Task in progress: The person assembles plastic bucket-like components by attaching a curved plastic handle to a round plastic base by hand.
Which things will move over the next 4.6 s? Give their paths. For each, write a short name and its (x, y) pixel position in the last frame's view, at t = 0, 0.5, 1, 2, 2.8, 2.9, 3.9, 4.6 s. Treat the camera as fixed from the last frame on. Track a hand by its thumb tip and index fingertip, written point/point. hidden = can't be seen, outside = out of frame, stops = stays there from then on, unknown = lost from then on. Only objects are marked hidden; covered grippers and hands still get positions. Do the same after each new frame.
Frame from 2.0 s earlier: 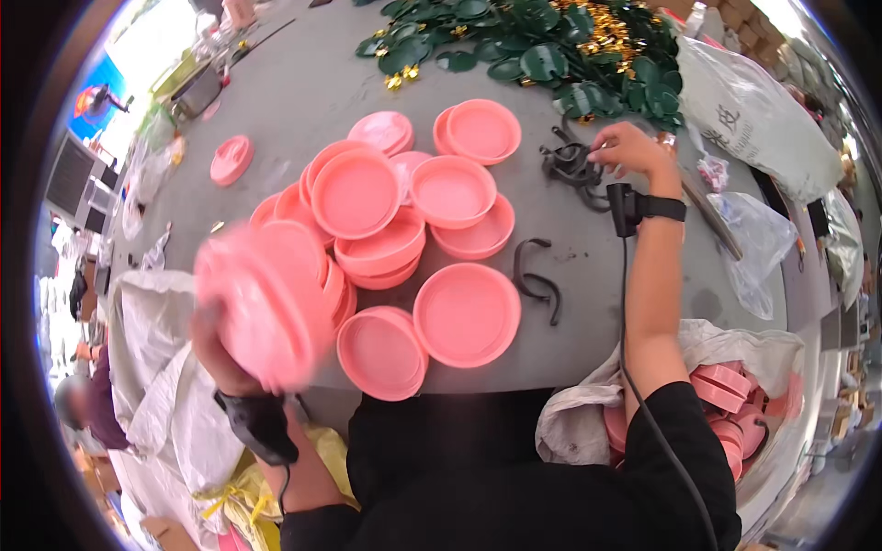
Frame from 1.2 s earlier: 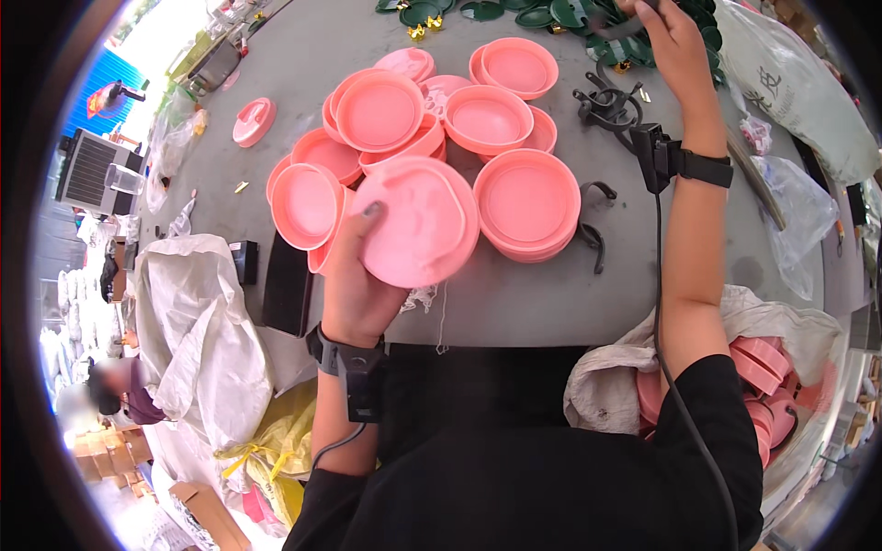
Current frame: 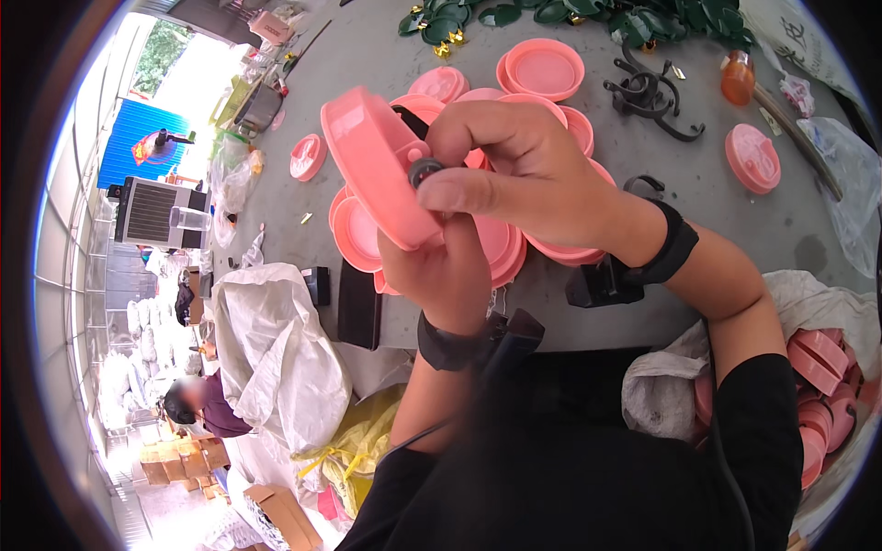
pink round plastic lid: (379, 165) (425, 127) (402, 164) (389, 164) (466, 211) (457, 210) hidden hidden
dark gray curved handle: (418, 138) (447, 172) (465, 195) (447, 210) (424, 186) (409, 181) hidden hidden
left hand: (439, 197)/(410, 155) (445, 169)/(423, 121) (341, 179)/(372, 132) (327, 184)/(358, 131) (390, 196)/(418, 156) (397, 197)/(422, 156) (441, 231)/(459, 228) (502, 258)/(509, 257)
right hand: (428, 203)/(444, 187) (436, 139)/(444, 147) (437, 140)/(460, 126) (440, 142)/(440, 112) (421, 130)/(424, 121) (412, 138)/(424, 144) unknown

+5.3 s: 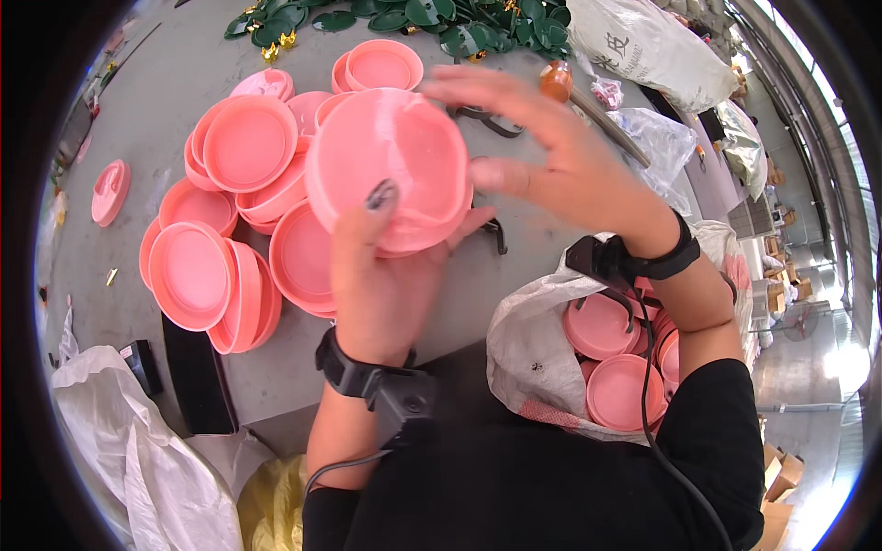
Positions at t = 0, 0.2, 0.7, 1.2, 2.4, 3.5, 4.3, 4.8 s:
pink round plastic lid: (390, 169) (352, 183) (356, 194) (447, 226) (418, 121) (320, 156) (329, 196) (330, 200)
dark gray curved handle: (498, 233) (498, 233) (516, 164) (508, 189) hidden (359, 219) (415, 258) (405, 265)
left hand: (364, 174)/(413, 129) (271, 178)/(361, 131) (292, 192)/(368, 140) (474, 245)/(466, 182) (518, 180)/(385, 33) (211, 164)/(280, 60) (233, 247)/(252, 97) (224, 244)/(274, 106)
right hand: (467, 207)/(441, 121) (532, 241)/(512, 227) (522, 199)/(520, 188) (522, 163)/(506, 201) (516, 176)/(483, 152) (438, 128)/(448, 111) (417, 158)/(455, 176) (423, 183)/(466, 179)

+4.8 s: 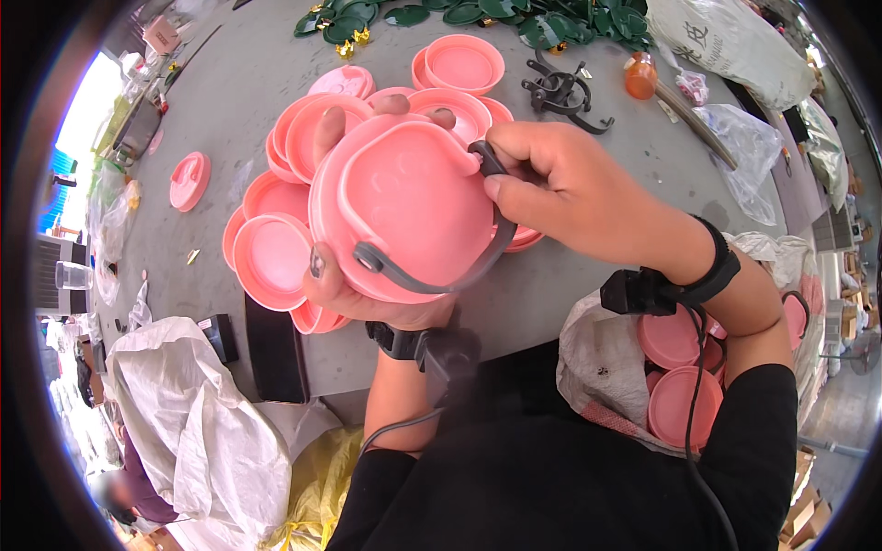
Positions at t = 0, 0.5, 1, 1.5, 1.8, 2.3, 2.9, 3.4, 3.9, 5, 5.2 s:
pink round plastic lid: (404, 207) (409, 218) (409, 210) (415, 190) (441, 213) (510, 243) (784, 311) (777, 302) hidden hidden hidden
dark gray curved handle: (475, 271) (475, 299) (492, 270) (435, 232) (463, 222) (506, 174) (809, 316) (794, 301) hidden hidden hidden
stack of pink plastic lids: hidden hidden hidden hidden hidden hidden (525, 186) (525, 186) (505, 184) (445, 144) (425, 154)
dark gray curved handle: hidden hidden hidden hidden hidden hidden (564, 181) (564, 181) (561, 197) (583, 125) (548, 150)
left hand: (299, 253)/(343, 114) (312, 266)/(334, 117) (358, 247)/(362, 109) (314, 176)/(387, 95) (337, 215)/(430, 99) (392, 200)/(455, 154) (546, 220)/(557, 186) (527, 213)/(535, 183) (533, 227)/(526, 159) (491, 182)/(438, 140) (492, 202)/(420, 161)
right hand: (496, 189)/(540, 185) (511, 211)/(550, 203) (483, 172)/(510, 182) (461, 256)/(435, 123) (473, 264)/(443, 115) (548, 143)/(510, 134) (793, 298)/(793, 293) (750, 223)/(744, 201) (561, 226)/(546, 194) (562, 135)/(560, 102) (545, 153)/(544, 119)

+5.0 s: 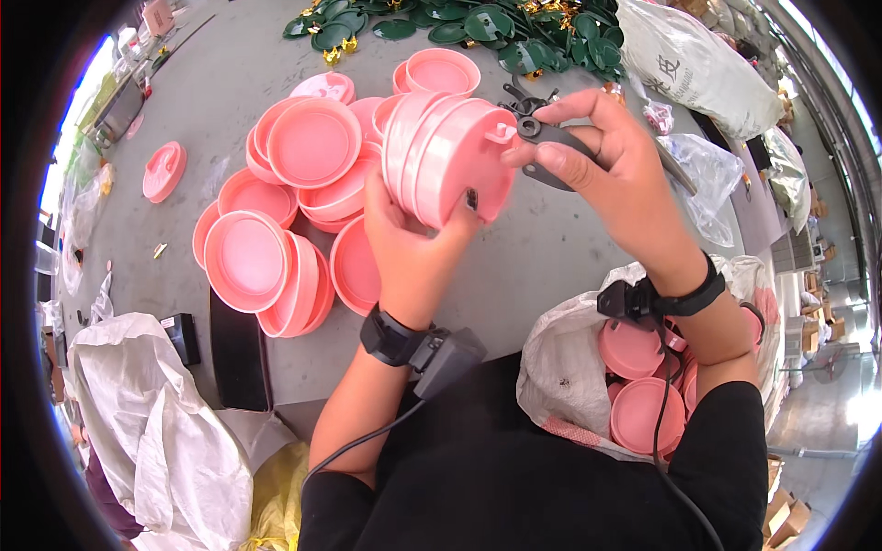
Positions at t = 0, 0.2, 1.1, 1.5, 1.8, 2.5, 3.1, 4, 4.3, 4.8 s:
stack of pink plastic lids: (430, 154) (412, 162) (442, 174) (390, 148) (365, 155) (376, 158) (384, 165) (382, 167) (393, 170) (397, 172)
pink round plastic lid: (471, 163) (461, 167) (496, 163) (450, 146) (423, 152) (441, 157) (448, 170) (447, 174) (456, 181) (465, 182)
dark gray curved handle: (565, 145) (535, 163) (532, 192) (470, 213) (475, 189) (505, 187) (509, 204) (499, 208) (507, 213) (513, 217)
left hand: (469, 195)/(422, 151) (468, 214)/(405, 169) (508, 251)/(454, 176) (421, 170)/(392, 125) (371, 163)/(364, 137) (385, 178)/(373, 154) (408, 181)/(385, 164) (383, 178)/(386, 158) (397, 178)/(399, 158) (396, 178)/(405, 154)
right hand: (543, 153)/(541, 124) (528, 168)/(527, 137) (528, 118)/(506, 173) (439, 229)/(472, 198) (477, 136)/(500, 119) (500, 133)/(495, 102) (480, 153)/(496, 138) (482, 149)/(504, 143) (485, 161)/(513, 156) (493, 167)/(524, 170)

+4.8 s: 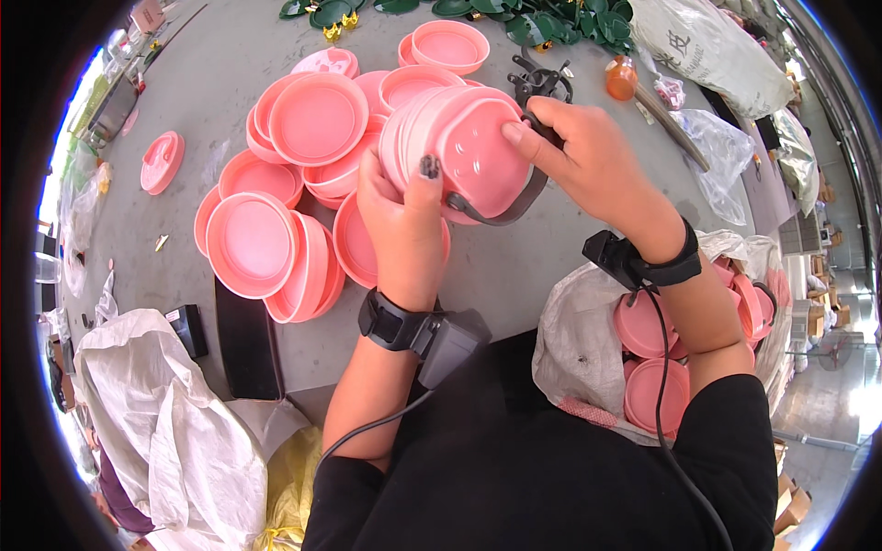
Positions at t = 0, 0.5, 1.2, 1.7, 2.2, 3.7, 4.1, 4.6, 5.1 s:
stack of pink plastic lids: (411, 145) (414, 150) (429, 158) (415, 161) (496, 205) (489, 179) (488, 176) (450, 163) (405, 156)
pink round plastic lid: (482, 154) (487, 162) (500, 179) (489, 161) (469, 151) (784, 220) (757, 317) (755, 309) (755, 309)
dark gray curved handle: (533, 190) (537, 202) (539, 238) (514, 203) (478, 143) (782, 179) (773, 302) stops
pink round plastic lid: hidden hidden hidden hidden hidden (500, 181) (492, 177) (457, 165) (428, 152)
left hand: (409, 150)/(416, 126) (435, 159)/(409, 138) (419, 152)/(442, 131) (428, 151)/(439, 144) (485, 166)/(450, 118) (487, 193)/(466, 147) (459, 175)/(449, 134) (407, 162)/(409, 131) (379, 148)/(382, 123)
right hand: (510, 138)/(542, 142) (526, 167)/(546, 156) (505, 259)/(494, 112) (558, 132)/(505, 111) (518, 90)/(487, 96) (784, 150)/(736, 114) (764, 314)/(764, 307) (723, 203)/(719, 165) (500, 96)/(516, 83)

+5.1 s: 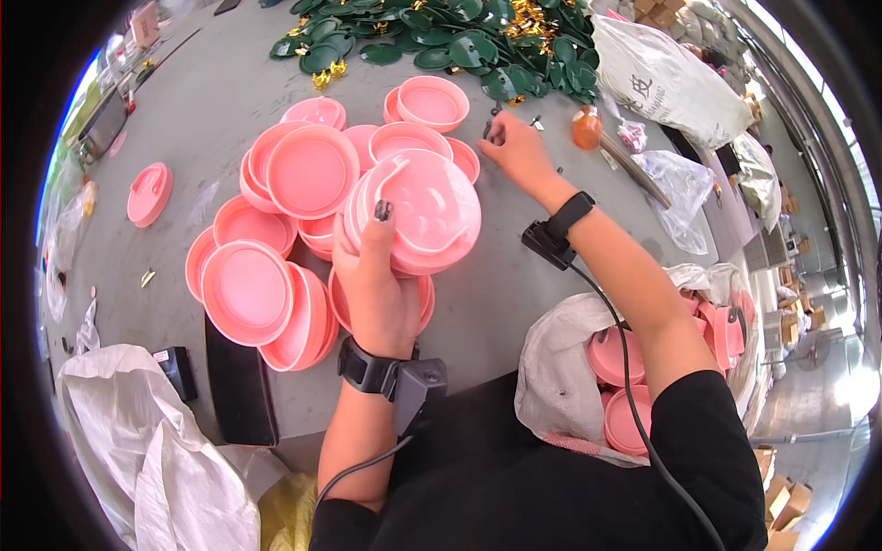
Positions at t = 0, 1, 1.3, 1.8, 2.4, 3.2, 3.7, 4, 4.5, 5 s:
stack of pink plastic lids: (400, 212) (406, 225) (422, 240) (424, 240) (410, 231) (409, 231) (374, 216) (353, 220) (411, 238) (440, 243)
pink round plastic lid: (420, 209) (430, 219) (453, 240) (455, 239) (464, 238) (452, 231) (432, 205) (397, 200) (432, 195) (792, 330)
dark gray curved handle: (492, 131) (486, 172) (480, 197) (519, 259) (532, 238) (516, 206) (483, 162) (430, 155) (456, 181) (808, 329)
left hand: (379, 205)/(377, 179) (366, 199)/(407, 166) (406, 208)/(441, 184) (407, 205)/(447, 180) (421, 219)/(430, 177) (407, 210)/(426, 175) (429, 211)/(367, 192) (420, 211)/(348, 203) (420, 225)/(382, 195) (447, 255)/(418, 212)
right hand: (475, 149)/(490, 136) (486, 289)/(495, 261) (478, 300)/(498, 277) (483, 275)/(497, 247) (498, 184)/(491, 157) (479, 227)/(466, 161) (438, 149)/(446, 158) (409, 184)/(416, 138) (455, 241)/(446, 136) (793, 329)/(806, 307)

